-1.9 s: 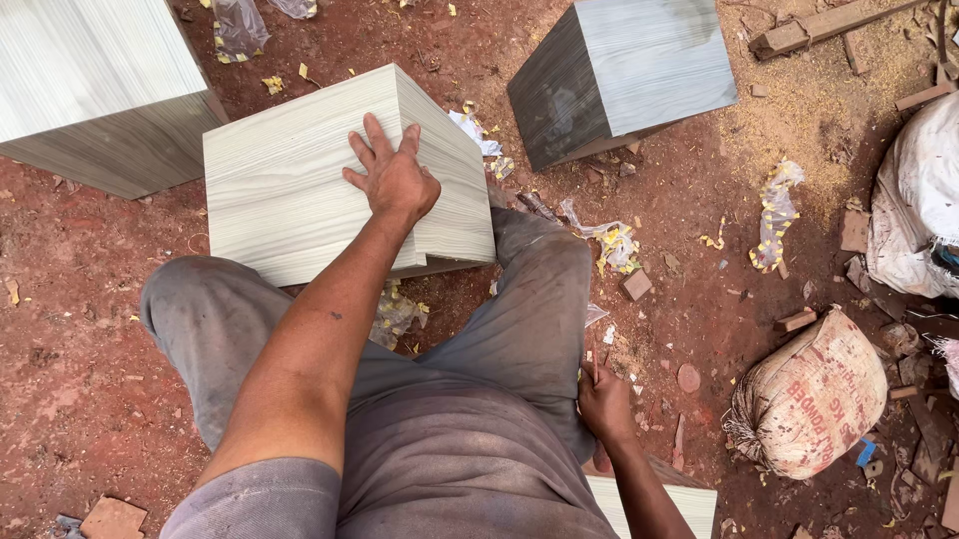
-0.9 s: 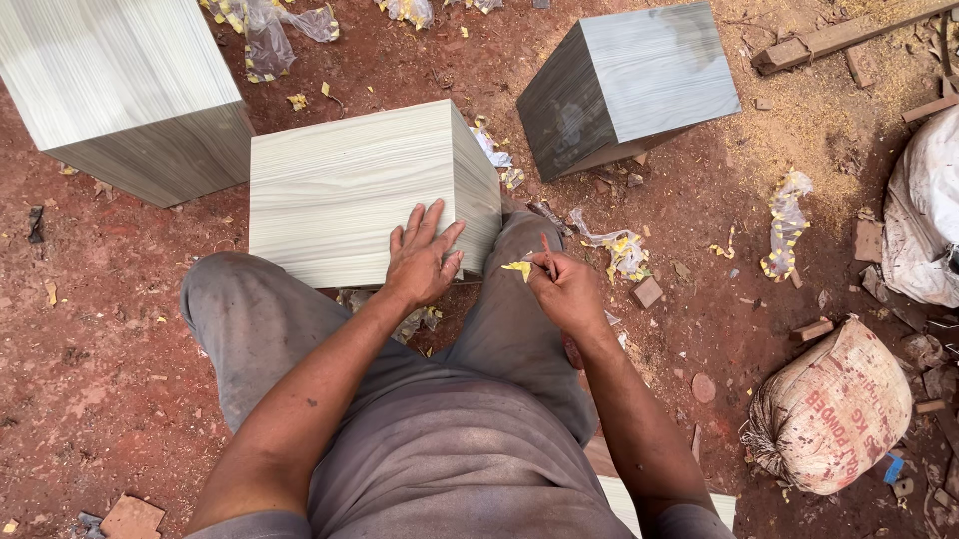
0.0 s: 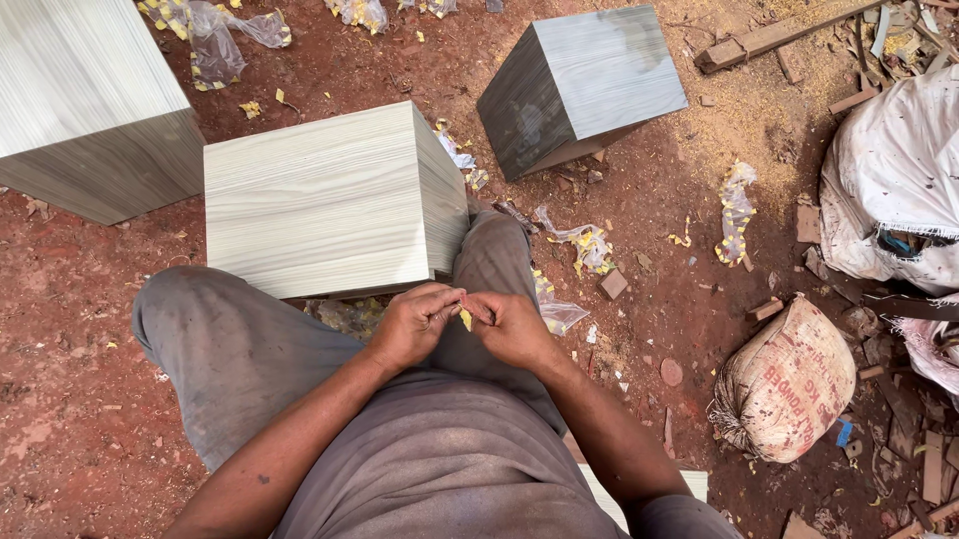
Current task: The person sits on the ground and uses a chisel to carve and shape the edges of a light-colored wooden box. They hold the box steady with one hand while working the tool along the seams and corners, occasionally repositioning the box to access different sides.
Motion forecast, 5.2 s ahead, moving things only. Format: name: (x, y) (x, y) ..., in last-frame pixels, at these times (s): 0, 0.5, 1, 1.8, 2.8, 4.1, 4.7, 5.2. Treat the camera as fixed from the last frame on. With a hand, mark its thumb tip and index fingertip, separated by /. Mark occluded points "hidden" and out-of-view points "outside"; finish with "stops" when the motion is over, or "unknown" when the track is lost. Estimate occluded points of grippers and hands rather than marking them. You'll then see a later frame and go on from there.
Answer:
light wood-grain box: (333, 198) (333, 198) (333, 198) (333, 198) (333, 198) (317, 192) (340, 130) (337, 107)
red-handled chisel: (482, 311) (535, 313) (509, 330) (519, 345) (544, 346) (575, 326) (556, 361) (546, 376)
yellow tape scrap: (466, 317) (501, 304) (488, 337) (495, 336) (517, 351) (565, 296) (528, 325) (528, 342)
left hand: (454, 308)/(462, 292) (483, 321)/(492, 298) (489, 329)/(494, 320) (492, 337)/(513, 318) (510, 358)/(517, 344) (337, 272)/(353, 203) (375, 178)/(379, 122) (346, 117)/(353, 64)
right hand: (476, 321)/(465, 309) (516, 307)/(517, 290) (494, 315)/(504, 295) (494, 338)/(503, 307) (522, 347)/(514, 331) (559, 297)/(557, 294) (543, 319)/(540, 314) (550, 322)/(540, 320)

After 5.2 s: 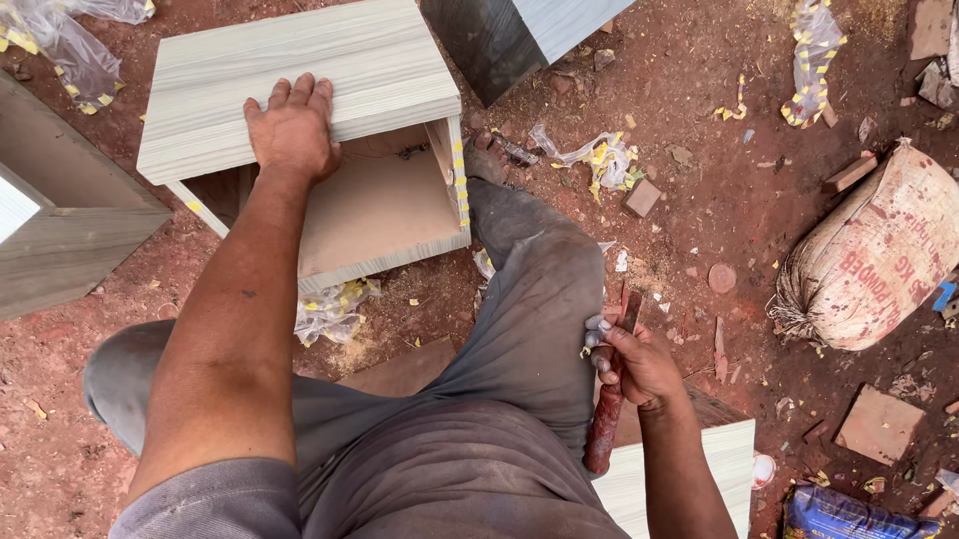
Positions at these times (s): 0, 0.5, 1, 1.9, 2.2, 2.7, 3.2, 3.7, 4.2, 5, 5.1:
light wood-grain box: (318, 138) (299, 126) (293, 116) (331, 137) (339, 133) (337, 127) (336, 126) (339, 129) (334, 130) (321, 135) (319, 137)
red-handled chisel: (613, 386) (580, 383) (495, 290) (453, 326) (362, 289) (287, 240) (288, 226) (291, 229) (284, 243) (389, 312) (384, 308)
yellow tape scrap: (586, 350) (547, 341) hidden hidden hidden hidden hidden hidden hidden hidden hidden
left hand: (331, 143)/(321, 80) (281, 93)/(257, 30) (277, 39)/(277, 42) (338, 147)/(310, 82) (341, 134)/(314, 82) (339, 122)/(312, 75) (340, 122)/(313, 77) (341, 128)/(319, 78) (345, 133)/(320, 81) stops
right hand: (607, 326)/(594, 324) (583, 320)/(566, 320) (488, 245)/(485, 227) (423, 271)/(432, 274) (334, 246)/(341, 241) (247, 207)/(258, 211) (248, 201)/(261, 214) (256, 208)/(263, 216) (255, 208)/(259, 211) (374, 269)/(375, 266) (358, 268)/(363, 262)

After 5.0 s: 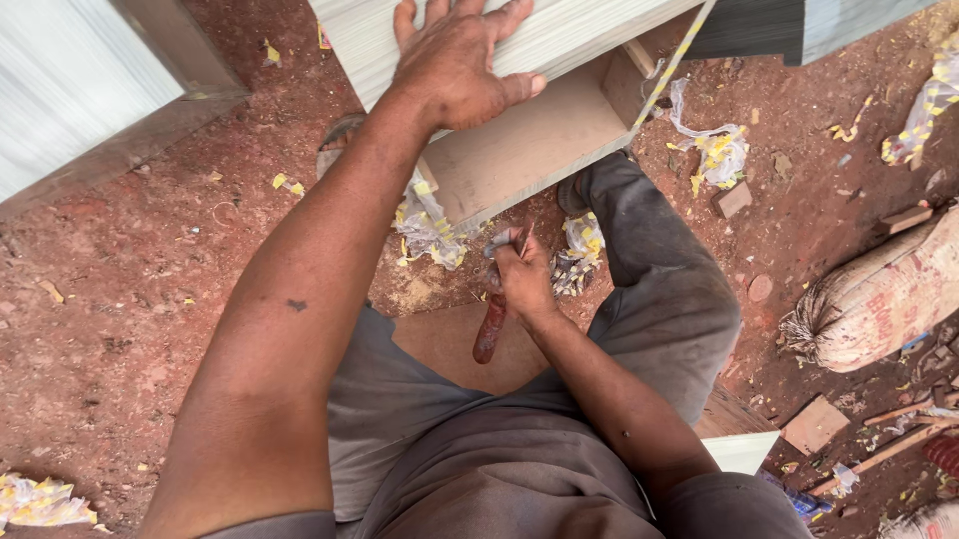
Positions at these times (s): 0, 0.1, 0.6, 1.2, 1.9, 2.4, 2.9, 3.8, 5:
light wood-grain box: (509, 82) (506, 84) (509, 76) (515, 63) (513, 69) (509, 64) (509, 67) (508, 71) (500, 73)
red-handled chisel: (502, 296) (501, 294) (449, 229) (443, 252) (435, 265) (428, 252) (421, 252) (443, 264) (484, 312)
clear tape strip with yellow patches: (424, 195) (424, 195) (422, 199) (419, 204) (419, 204) (411, 233) (408, 238) (420, 229) (444, 255)
left hand: (541, 94)/(529, 7) (536, 94)/(526, 11) (535, 95)/(521, 3) (537, 96)/(517, 3) (536, 97)/(517, 8) (533, 99)/(514, 9) (533, 105)/(514, 15) (530, 106)/(511, 16) (527, 98)/(507, 7)
right hand: (495, 243)/(496, 239) (481, 241)/(486, 232) (425, 184)/(424, 192) (429, 191)/(427, 198) (429, 203)/(430, 208) (414, 196)/(412, 202) (414, 182)/(419, 192) (433, 210)/(433, 212) (466, 263)/(466, 256)

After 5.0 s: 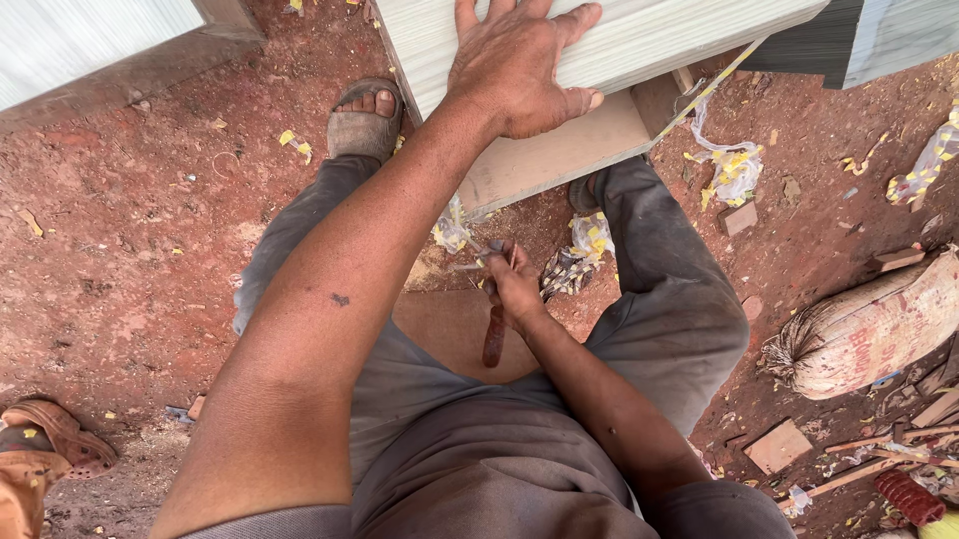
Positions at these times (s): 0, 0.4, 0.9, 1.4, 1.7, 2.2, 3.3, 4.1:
light wood-grain box: (569, 78) (571, 76) (565, 80) (567, 96) (570, 105) (560, 93) (634, 72) (634, 70)
red-handled chisel: (501, 307) (460, 264) (481, 303) (517, 320) (520, 315) (547, 298) (748, 92) (756, 92)
clear tape strip with yellow patches: (470, 247) (449, 225) (462, 233) (480, 301) (473, 264) (510, 280) hidden hidden
left hand: (594, 109)/(590, 9) (595, 112)/(594, 11) (593, 105)/(592, 7) (595, 104)/(576, 28) (597, 103)/(563, 45) (579, 137)/(570, 39) (597, 104)/(580, 5) (599, 102)/outside
right hand: (489, 256)/(490, 248) (453, 206)/(452, 210) (468, 255)/(468, 264) (485, 296)/(493, 306) (481, 273)/(489, 281) (527, 265)/(526, 268) (769, 24)/(762, 12) (769, 34)/(769, 25)

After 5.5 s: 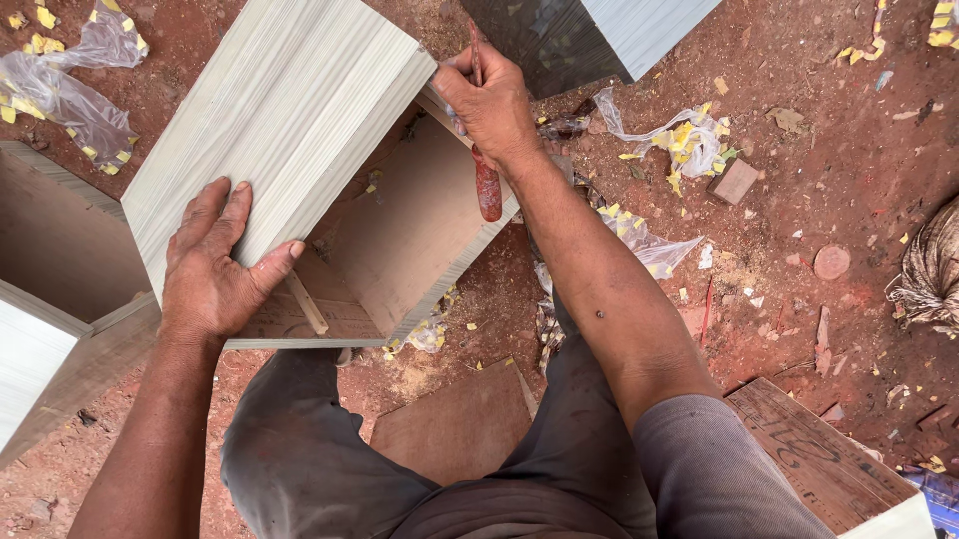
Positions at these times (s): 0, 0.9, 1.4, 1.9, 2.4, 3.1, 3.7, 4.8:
red-handled chisel: (482, 127) (474, 147) (474, 166) (479, 174) (495, 167) (495, 167) (471, 257) (530, 245)
left hand: (299, 255)/(242, 187) (311, 253)/(253, 188) (330, 256)/(272, 197) (344, 257)/(291, 201) (361, 255)/(306, 194) (359, 255)/(300, 194) (304, 238)/(245, 175) (298, 245)/(240, 185)
right hand: (439, 75)/(447, 79) (441, 86)/(445, 79) (453, 100)/(459, 87) (463, 116)/(467, 101) (482, 117)/(485, 97) (475, 115)/(477, 119) (454, 154)/(454, 188) (515, 177)/(512, 177)

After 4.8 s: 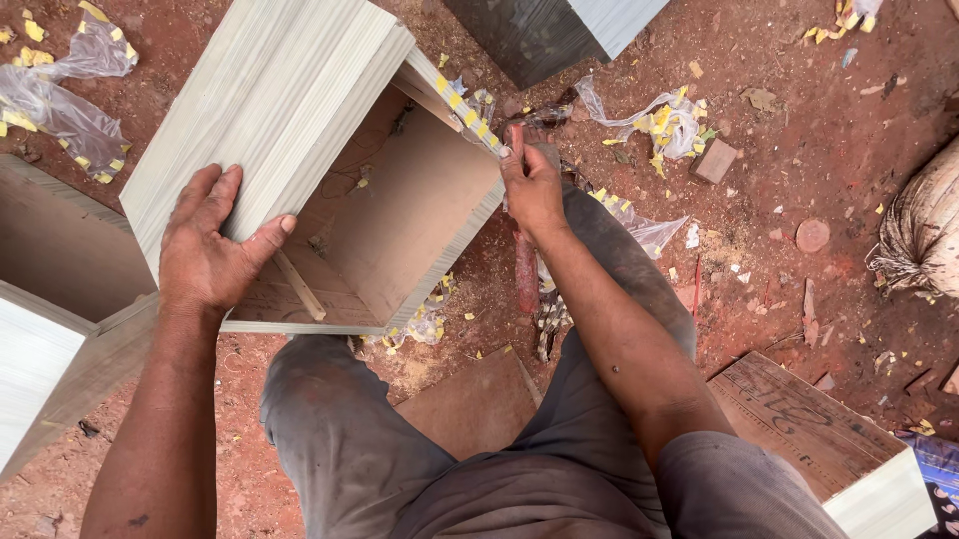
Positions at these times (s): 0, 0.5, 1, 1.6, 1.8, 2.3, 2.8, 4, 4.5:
light wood-grain box: (312, 165) (299, 168) (305, 173) (313, 166) (317, 167) (314, 165) (302, 166) (282, 169) (285, 167)
red-handled chisel: (523, 222) (456, 218) (549, 178) (444, 62) (446, 95) (440, 81) (443, 96) (467, 139) (492, 132)
left hand: (291, 225)/(230, 168) (308, 233)/(244, 175) (302, 227)/(239, 172) (300, 215)/(240, 160) (307, 220)/(246, 161) (315, 230)/(257, 169) (318, 231)/(256, 171) (313, 238)/(250, 178) (310, 233)/(247, 173)
right hand: (504, 154)/(501, 155) (485, 149)/(481, 153) (561, 111)/(563, 106) (417, 49)/(436, 59) (420, 65)/(428, 37) (435, 75)/(445, 44) (431, 72)/(438, 59) (430, 85)/(443, 83) (480, 67)/(479, 76)

